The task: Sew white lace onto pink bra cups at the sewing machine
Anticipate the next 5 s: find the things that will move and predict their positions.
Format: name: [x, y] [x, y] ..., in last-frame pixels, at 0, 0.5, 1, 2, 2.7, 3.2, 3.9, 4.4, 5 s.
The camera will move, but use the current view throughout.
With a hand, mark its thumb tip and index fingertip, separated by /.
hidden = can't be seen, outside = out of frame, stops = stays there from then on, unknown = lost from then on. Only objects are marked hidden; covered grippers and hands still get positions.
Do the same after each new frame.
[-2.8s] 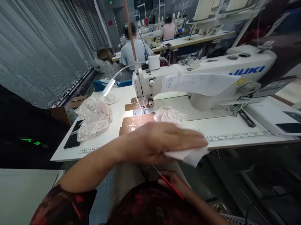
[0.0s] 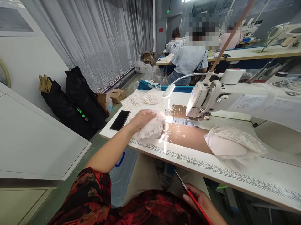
red-handled scissors: [192, 197] [177, 190] [169, 184] [174, 187] [199, 197] [201, 202] [192, 197] [199, 200] [208, 210]
pink bra cup piece with white lace: [150, 129] [151, 172] [153, 173] [154, 172] [164, 134] [151, 189] [149, 190] [157, 195] [265, 137]
left hand: [158, 114]/[156, 120] [152, 162]/[151, 167] [151, 166]/[152, 170] [149, 165]/[153, 165] [158, 119]/[161, 121] [169, 179]/[178, 185] [167, 182]/[176, 185] [173, 191]/[181, 181] outside
right hand: [183, 196]/[178, 191] [168, 192]/[161, 180] [160, 186]/[156, 168] [166, 189]/[165, 182] [187, 194]/[184, 185] [191, 203]/[184, 189] [181, 197]/[178, 190] [189, 196]/[187, 196] [202, 216]/[198, 208]

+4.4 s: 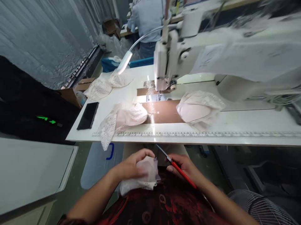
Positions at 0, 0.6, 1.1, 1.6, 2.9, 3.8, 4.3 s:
red-handled scissors: [176, 166] [184, 170] [181, 169] [176, 171] [174, 170] [142, 163] [137, 164]
pink bra cup piece with white lace: [142, 176] [222, 92] [197, 109] [201, 104] stops
pink bra cup piece with white lace: [115, 121] [115, 121] [115, 121] [115, 121] [115, 133] [121, 159] [115, 162]
left hand: [147, 174]/[157, 159] [280, 111]/outside [222, 120]/[222, 102] [174, 137]/[173, 119] [117, 118]/[119, 119] [119, 156]/[125, 157] [114, 159]/[122, 161]
right hand: [167, 167]/[167, 166] [179, 178]/[177, 171] [175, 178]/[176, 173] [170, 176]/[168, 173] [165, 173]/[161, 165] [135, 170]/[133, 158] [129, 172]/[130, 163]

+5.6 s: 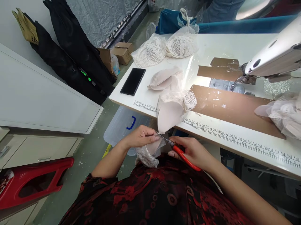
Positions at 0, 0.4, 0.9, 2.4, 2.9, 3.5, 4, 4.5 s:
red-handled scissors: [178, 151] [186, 153] [214, 165] [196, 160] [215, 169] [231, 178] [228, 173] [219, 172]
pink bra cup piece with white lace: [155, 141] [159, 135] [168, 146] [169, 152] [179, 161] hidden outside outside
left hand: [160, 138]/[151, 144] [156, 134]/[158, 133] [172, 130]/[176, 132] [178, 146]/[185, 148] [188, 172]/[191, 166] unknown
right hand: [169, 155]/[170, 148] [174, 154]/[174, 150] [198, 163]/[192, 154] [187, 161]/[186, 157] [205, 166]/[201, 164] [225, 181]/[220, 176] [222, 177]/[219, 174] [211, 172]/[207, 169]

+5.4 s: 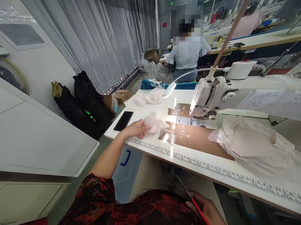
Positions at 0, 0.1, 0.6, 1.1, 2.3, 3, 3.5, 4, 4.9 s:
red-handled scissors: [194, 202] [194, 202] [198, 203] [189, 194] [196, 195] [186, 171] [193, 162] [185, 171] [174, 183]
pink bra cup piece with white lace: [154, 124] [156, 125] [154, 128] [147, 165] [157, 157] [156, 174] [154, 169] [159, 155] [155, 157]
left hand: [149, 127]/[146, 127] [150, 129]/[151, 128] [148, 129]/[148, 131] [157, 152]/[157, 158] [157, 139]/[157, 146] [154, 151]/[154, 157] [150, 153]/[149, 160] [154, 153]/[155, 160] [150, 158]/[151, 161]
right hand: [186, 203]/[182, 198] [185, 205]/[182, 199] [188, 203]/[184, 197] [178, 194]/[173, 183] [185, 195]/[179, 180] [171, 173]/[168, 159] [179, 157]/[174, 146] unknown

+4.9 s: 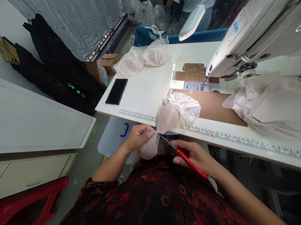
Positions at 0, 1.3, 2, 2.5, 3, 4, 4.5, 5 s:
red-handled scissors: [182, 154] [181, 151] [191, 161] [192, 157] [201, 155] [192, 165] [197, 163] hidden
pink bra cup piece with white lace: [159, 129] [163, 127] [174, 133] [175, 153] [168, 160] [165, 162] [169, 160] [172, 162]
left hand: [155, 132]/[154, 134] [154, 136]/[156, 136] [175, 164]/[174, 167] [180, 161]/[183, 164] [172, 150]/[174, 153] [171, 153]/[175, 155] [173, 154]/[177, 157] [171, 169]/[174, 167]
right hand: [173, 161]/[166, 149] [171, 151]/[170, 146] [178, 154]/[181, 153] [179, 152]/[174, 142] [190, 153]/[185, 140] [183, 168]/[180, 159] [188, 165]/[184, 158] unknown

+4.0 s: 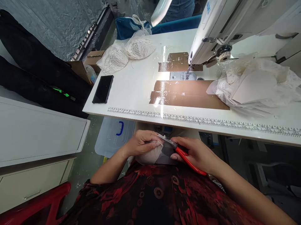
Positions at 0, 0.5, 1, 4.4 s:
red-handled scissors: [181, 153] [186, 150] hidden [250, 99]
pink bra cup piece with white lace: [154, 154] [158, 151] [162, 153] hidden
left hand: [160, 144]/[164, 146] [162, 145]/[165, 147] [161, 159]/[165, 157] [165, 73]/[158, 75]

